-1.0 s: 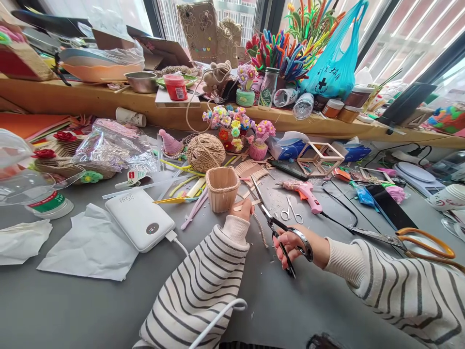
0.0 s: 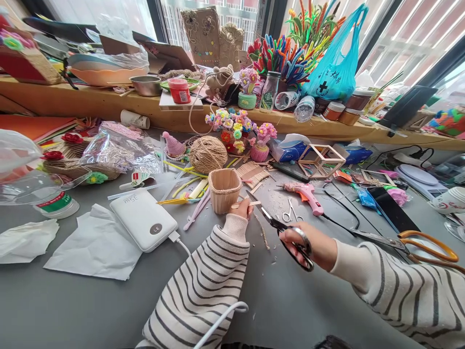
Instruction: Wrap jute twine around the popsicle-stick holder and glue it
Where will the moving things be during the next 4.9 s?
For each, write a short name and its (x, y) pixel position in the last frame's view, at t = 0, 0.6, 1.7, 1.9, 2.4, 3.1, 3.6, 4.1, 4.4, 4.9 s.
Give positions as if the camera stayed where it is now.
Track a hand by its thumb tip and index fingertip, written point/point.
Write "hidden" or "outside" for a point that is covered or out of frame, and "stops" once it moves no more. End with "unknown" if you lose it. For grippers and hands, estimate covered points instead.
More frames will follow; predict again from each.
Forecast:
black-handled scissors: (278, 225) (288, 220) (284, 228) (284, 231) (288, 238) stops
wooden popsicle stick: (252, 204) (249, 208) (250, 211) (252, 212) (258, 217) (256, 222) (258, 221) (258, 219) (259, 221) (255, 211)
left hand: (252, 197)/(249, 212) (250, 201)/(253, 219) (255, 201)/(251, 224) (257, 202)/(252, 227) (254, 203)/(248, 233) (266, 222)/(265, 234) (272, 224)/(271, 227) (265, 212)/(257, 234) (267, 212)/(256, 235) (264, 208)/(260, 216)
right hand: (277, 238)/(285, 245) (283, 240)/(294, 245) (284, 245)/(291, 242) (283, 240)/(288, 239) (272, 203)/(257, 210) (278, 214)/(269, 222) (276, 211)/(271, 221) (270, 217)/(270, 230) (276, 204)/(277, 222) (266, 214)/(265, 223)

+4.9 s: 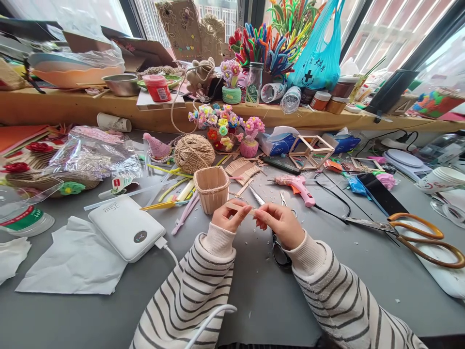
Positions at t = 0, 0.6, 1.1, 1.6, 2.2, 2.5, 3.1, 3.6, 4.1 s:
wooden popsicle stick: (244, 209) (244, 203) (246, 199) (249, 202) (242, 213) (241, 221) (241, 219) (241, 219) (246, 221)
left hand: (252, 206)/(249, 213) (248, 206)/(252, 209) (248, 203)/(251, 212) (250, 205)/(254, 215) (244, 217)/(241, 225) (237, 218)/(237, 232) (231, 220)/(235, 227) (232, 220)/(237, 227) (245, 225)/(247, 234)
right hand: (255, 211)/(256, 220) (251, 216)/(249, 226) (257, 208)/(253, 203) (262, 210)/(251, 193) (286, 200)/(283, 200) (275, 203)/(274, 206) (247, 209)/(244, 222) (247, 210)/(243, 219) (250, 208)/(244, 215)

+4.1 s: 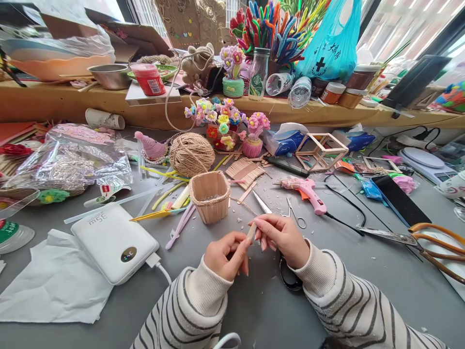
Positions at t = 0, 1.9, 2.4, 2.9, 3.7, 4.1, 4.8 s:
large orange-handled shears: (413, 240) (415, 237) (427, 268) (311, 270) (301, 278) (297, 282) (303, 276)
wooden popsicle stick: (250, 235) (239, 222) (236, 221) (248, 212) (245, 216) (245, 213) (261, 237)
left hand: (249, 240)/(251, 248) (237, 229)/(238, 234) (232, 230)/(235, 235) (242, 218)/(244, 226) (238, 222)/(241, 233) (235, 226)/(236, 257) (233, 253)/(247, 244)
right hand: (255, 221)/(248, 226) (425, 252)/(426, 240) (400, 273)/(402, 272) (311, 301)/(299, 293) unknown

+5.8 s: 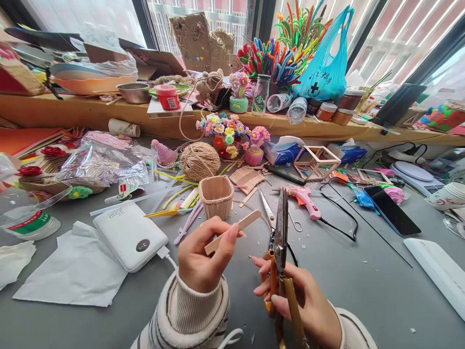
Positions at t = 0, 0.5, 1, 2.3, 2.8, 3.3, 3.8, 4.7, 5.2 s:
large orange-handled shears: (280, 271) (283, 273) (279, 256) (284, 215) (280, 212) (278, 211) (270, 207) (266, 204) (271, 204)
wooden popsicle stick: (236, 230) (236, 225) (237, 214) (311, 293) (308, 276) (308, 268) (300, 254) (273, 240) (272, 235)
left hand: (233, 228)/(239, 241) (235, 223)/(237, 239) (230, 220)/(234, 233) (299, 283)/(294, 306) (295, 270)/(293, 293) (298, 263)/(299, 290) (289, 254)/(290, 279) (265, 243)/(270, 262) (265, 237)/(265, 255)
right hand: (268, 300)/(262, 276) (278, 303)/(271, 289) (281, 286)/(263, 272) (269, 221)/(273, 223) (265, 222)/(269, 215) (263, 220)/(267, 217) (262, 223)/(271, 225) (280, 215)/(265, 215) (274, 219)/(271, 225)

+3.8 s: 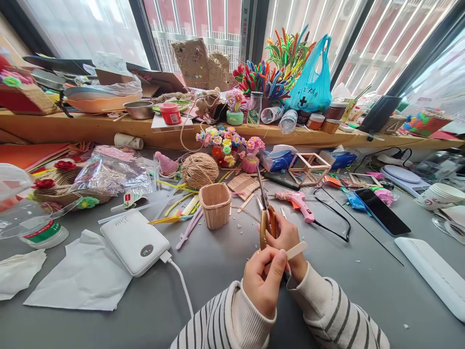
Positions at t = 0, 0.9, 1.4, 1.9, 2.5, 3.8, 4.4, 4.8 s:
large orange-handled shears: (265, 211) (262, 208) (267, 208) (268, 213) (255, 211) (260, 242) (264, 202) (264, 207)
wooden popsicle stick: (293, 252) (268, 240) (267, 236) (252, 239) (222, 248) (221, 272) (260, 250) (297, 267)
left hand: (282, 252)/(285, 277) (261, 243)/(266, 261) (260, 237)/(261, 256) (242, 240)/(246, 260) (221, 246)/(222, 273) (215, 269)/(215, 294) (249, 244)/(254, 270) (286, 261)/(289, 284)
right hand: (259, 226)/(267, 228) (275, 218)/(261, 219) (270, 223)/(268, 229) (270, 231)/(268, 242) (281, 230)/(275, 237) (290, 239)/(302, 266) (267, 235)/(276, 214) (248, 225)/(256, 206)

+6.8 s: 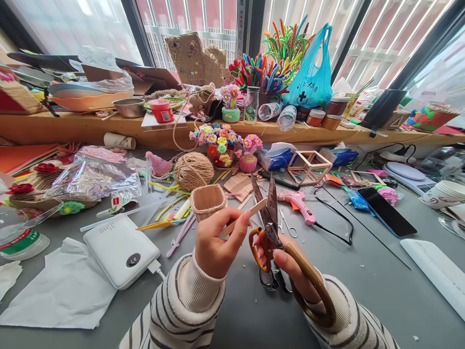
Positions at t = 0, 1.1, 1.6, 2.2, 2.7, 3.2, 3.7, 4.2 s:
large orange-handled shears: (275, 238) (277, 247) (276, 246) (269, 241) (268, 241) (266, 248) (267, 250) (265, 252)
wooden popsicle stick: (248, 213) (244, 214) (245, 215) (244, 214) (242, 212) (242, 216) stops
left hand: (247, 215)/(250, 230) (236, 220)/(237, 237) (239, 223)/(243, 238) (238, 223)/(241, 241) (236, 222)/(239, 239) (236, 225)/(238, 239) (234, 227)/(237, 246) (233, 227)/(236, 244)
right hand: (273, 252)/(262, 250) (257, 254)/(267, 247) (257, 257)/(261, 248) (282, 259)/(256, 255) (287, 264)/(252, 254) (268, 276)/(255, 262) (251, 263)/(254, 261) (247, 259)/(252, 263)

